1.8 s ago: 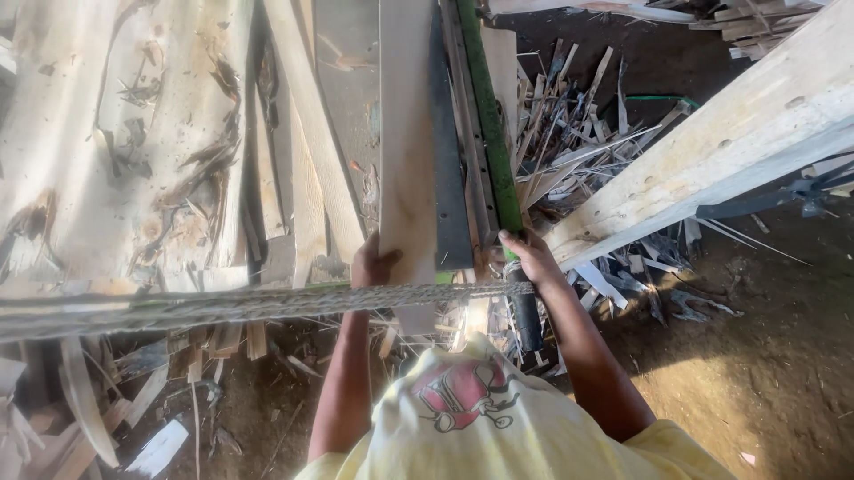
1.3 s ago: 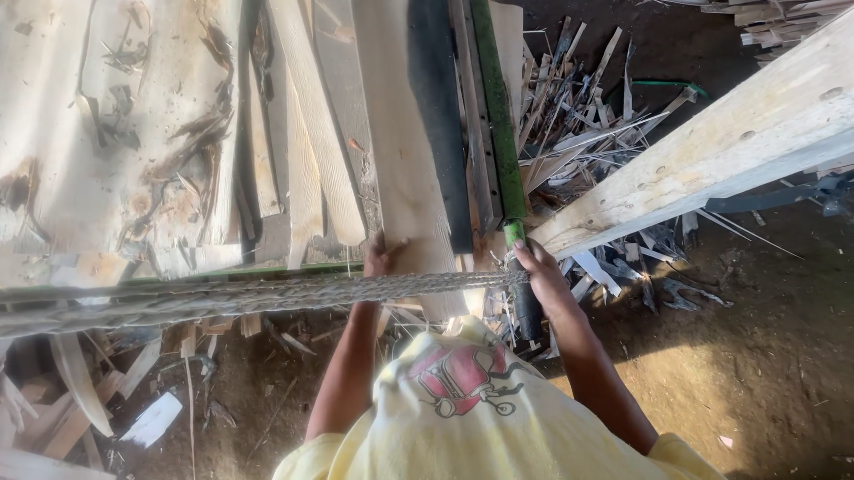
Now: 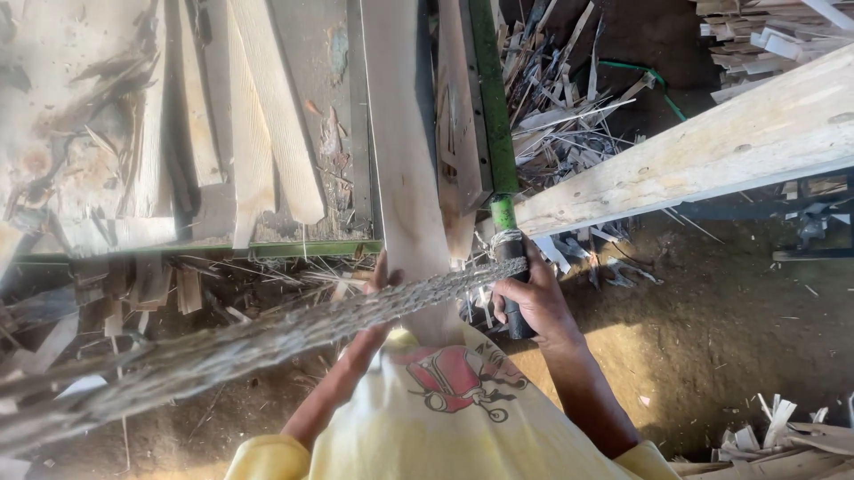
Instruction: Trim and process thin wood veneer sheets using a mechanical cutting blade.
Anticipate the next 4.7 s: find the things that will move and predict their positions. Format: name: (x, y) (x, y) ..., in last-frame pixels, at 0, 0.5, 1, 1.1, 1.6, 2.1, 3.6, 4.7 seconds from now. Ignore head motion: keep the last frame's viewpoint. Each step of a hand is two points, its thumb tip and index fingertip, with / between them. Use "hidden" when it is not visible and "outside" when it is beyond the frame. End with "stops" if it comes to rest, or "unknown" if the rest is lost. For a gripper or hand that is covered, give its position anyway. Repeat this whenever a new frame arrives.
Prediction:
green cutter blade arm with black handle: (491, 107) (485, 122) (494, 117) (494, 113) (482, 129) (469, 137) (446, 142) (483, 162)
long pale veneer strip: (406, 153) (430, 162) (426, 143) (426, 142) (426, 145) (423, 151) (425, 175) (402, 184)
left hand: (399, 271)/(386, 253) (418, 260)/(402, 239) (414, 217)/(399, 198) (415, 227)/(399, 205) (422, 205)/(403, 188) (417, 208)/(401, 188) (411, 207)/(396, 171) (396, 207)/(398, 204)
right hand: (495, 282)/(498, 241) (490, 286)/(496, 238) (488, 284)/(493, 233) (488, 283)/(497, 232) (484, 286)/(490, 243) (472, 278)/(482, 246) (465, 278)/(479, 251) (502, 276)/(482, 275)

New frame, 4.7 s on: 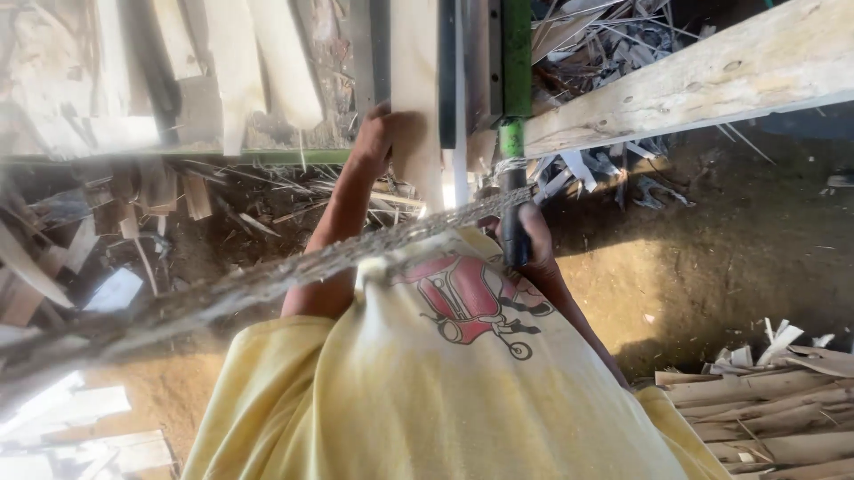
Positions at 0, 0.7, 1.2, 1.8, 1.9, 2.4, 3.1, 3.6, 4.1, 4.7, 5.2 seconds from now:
green cutter blade arm with black handle: (515, 64) (540, 68) (540, 68) outside outside outside (485, 38) (505, 34) (534, 59) (547, 79) (547, 79)
long pale veneer strip: (415, 87) (430, 108) (440, 72) outside outside (451, 3) (451, 50) (448, 43) (432, 88) (431, 108) (373, 91)
left hand: (407, 116)/(410, 111) (431, 147)/(431, 143) (430, 145)/(409, 100) (439, 84)/(420, 31) (440, 82)/(422, 31) (434, 65)/(424, 15) (437, 72)/(424, 26) (440, 67)/(421, 24) (424, 130)/(415, 120) (436, 168)/(438, 169) (405, 147)/(409, 137)
right hand: (524, 208)/(501, 206) (450, 163)/(451, 160) (514, 144)/(502, 134) (503, 206)/(529, 149) (503, 204)/(528, 148) (491, 200)/(522, 150) (475, 202)/(493, 174) (487, 203)/(506, 173) (517, 204)/(509, 179) (454, 174)/(453, 173) (531, 214)/(547, 203)

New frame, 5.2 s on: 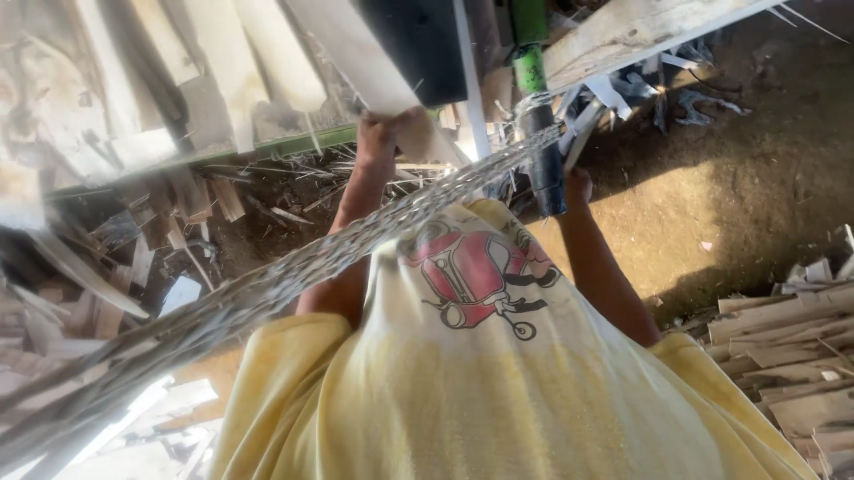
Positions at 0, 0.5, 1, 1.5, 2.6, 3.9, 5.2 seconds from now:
green cutter blade arm with black handle: (526, 29) (526, 29) (526, 29) outside outside outside outside
long pale veneer strip: (363, 60) (375, 31) (217, 7) (210, 35) (316, 55) outside outside
left hand: (408, 114)/(410, 102) (403, 66)/(413, 71) (296, 22)/(288, 7) (289, 12)/(289, 12) (344, 97)/(339, 90) outside (217, 8)/(214, 0)
right hand: (557, 159)/(573, 143) (496, 158)/(491, 143) (564, 75)/(549, 77) (543, 179)/(562, 121) (519, 171)/(527, 158) (518, 171)/(532, 146) (509, 169)/(528, 132)

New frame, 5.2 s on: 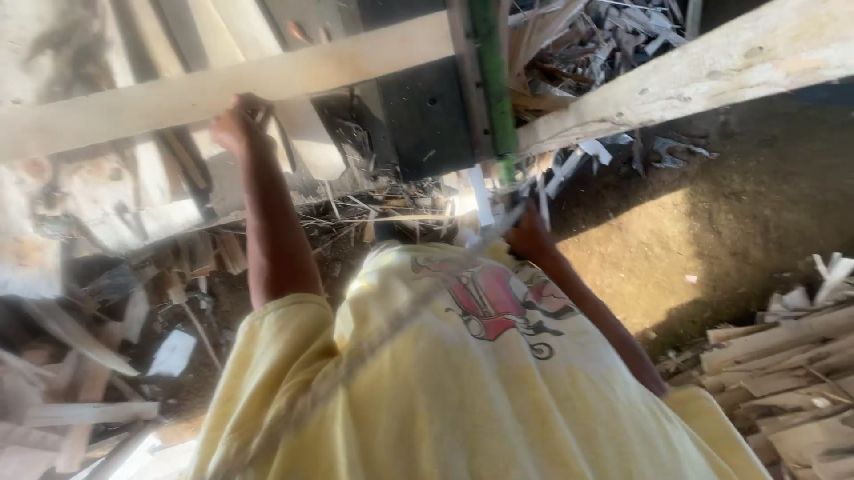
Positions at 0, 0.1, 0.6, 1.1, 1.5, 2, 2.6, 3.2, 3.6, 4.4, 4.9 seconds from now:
green cutter blade arm with black handle: (491, 83) (488, 82) (482, 55) (487, 55) (506, 54) (496, 90) (496, 90) (496, 90) (496, 90) (517, 92) (497, 100)
long pale veneer strip: (227, 91) (226, 95) (189, 80) (158, 94) stops
pale veneer strip with rounded end: (267, 37) (267, 37) (267, 37) (253, 31) (229, 2) (243, 52) (247, 142) (175, 228) (189, 204) (224, 92) (227, 85)
left hand: (243, 101)/(239, 93) (252, 101)/(223, 99) (160, 82)/(153, 73) (340, 120)/(281, 103) (289, 119)/(279, 109) (286, 182)/(263, 151) (247, 404)/(237, 369) (226, 343)/(198, 334) (170, 231)/(181, 219) (160, 116)/(114, 117) (153, 100)/(122, 103)
right hand: (506, 232)/(521, 199) (505, 231)/(519, 197) (520, 228)/(526, 212) (526, 227)/(523, 210) (524, 227)/(525, 212) (513, 230)/(503, 230) (280, 143)/(279, 122) (223, 161)/(219, 157) (281, 203)/(271, 202) (529, 236)/(535, 207) (521, 243)/(531, 204)

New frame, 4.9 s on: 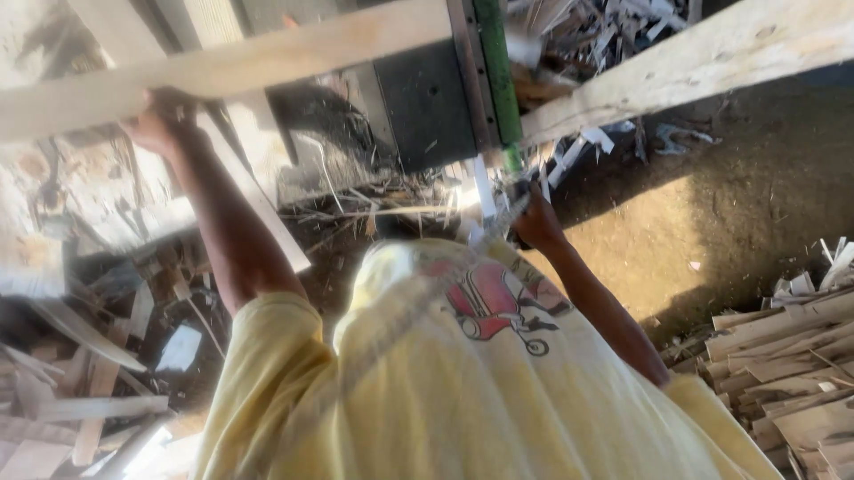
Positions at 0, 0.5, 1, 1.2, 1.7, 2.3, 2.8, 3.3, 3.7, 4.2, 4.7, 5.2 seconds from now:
green cutter blade arm with black handle: (495, 77) (502, 17) outside outside outside outside outside outside outside (526, 17) (510, 18) (497, 19)
pale veneer strip with rounded end: (220, 73) (149, 74) (308, 103) (308, 110) (160, 154) (169, 89) (247, 111) (308, 78) (410, 48) (416, 21) (428, 25) (433, 18)
left hand: (145, 90)/(115, 95) (109, 92)/(49, 98) (346, 146)/(359, 148) (355, 177)/(361, 174) (190, 199)/(152, 204) (264, 223)/(264, 216) (311, 197)/(290, 175) (357, 178)/(328, 146) (427, 113)/(397, 74) (431, 99)/(396, 50) (436, 99)/(405, 54) (437, 85)/(408, 41)
right hand: (522, 225)/(532, 185) (539, 213)/(536, 198) (443, 239)/(432, 239) (434, 232)/(426, 218) (384, 229)/(370, 219) (399, 222)/(391, 214) (396, 213)/(390, 213) (421, 208)/(410, 206) (563, 193)/(544, 176) (534, 215)/(538, 176) (534, 220)/(537, 172) (524, 212)/(531, 168)

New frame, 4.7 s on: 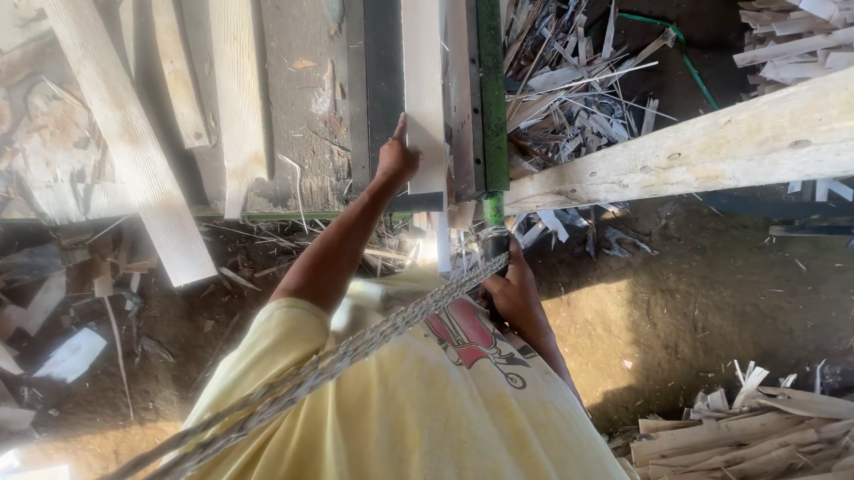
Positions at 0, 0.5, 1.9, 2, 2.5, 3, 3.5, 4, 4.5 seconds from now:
green cutter blade arm with black handle: (491, 100) (478, 101) (463, 124) (460, 121) (463, 111) (443, 117) (460, 76) (531, 103) (531, 103)
pale veneer strip with rounded end: (424, 93) (430, 89) (430, 117) (417, 115) (370, 104) (135, 146) (100, 48) stops
pale veneer strip with notched end: (242, 100) (242, 100) (242, 100) (242, 100) (242, 100) (242, 100) (232, 48) (352, 83) (309, 75)
left hand: (419, 155)/(400, 111) (423, 144)/(405, 102) (414, 154)/(404, 113) (406, 157)/(391, 116) (350, 193)/(352, 192) (182, 189)/(133, 195) (248, 159)/(237, 153) (368, 159)/(381, 163) (314, 84)/(313, 80)
right hand: (485, 276)/(495, 234) (477, 269)/(490, 232) (456, 267)/(468, 247) (465, 269)/(473, 251) (464, 264)/(474, 246) (475, 264)/(479, 249) (516, 265)/(483, 258) (393, 246)/(392, 235) (504, 213)/(500, 198)

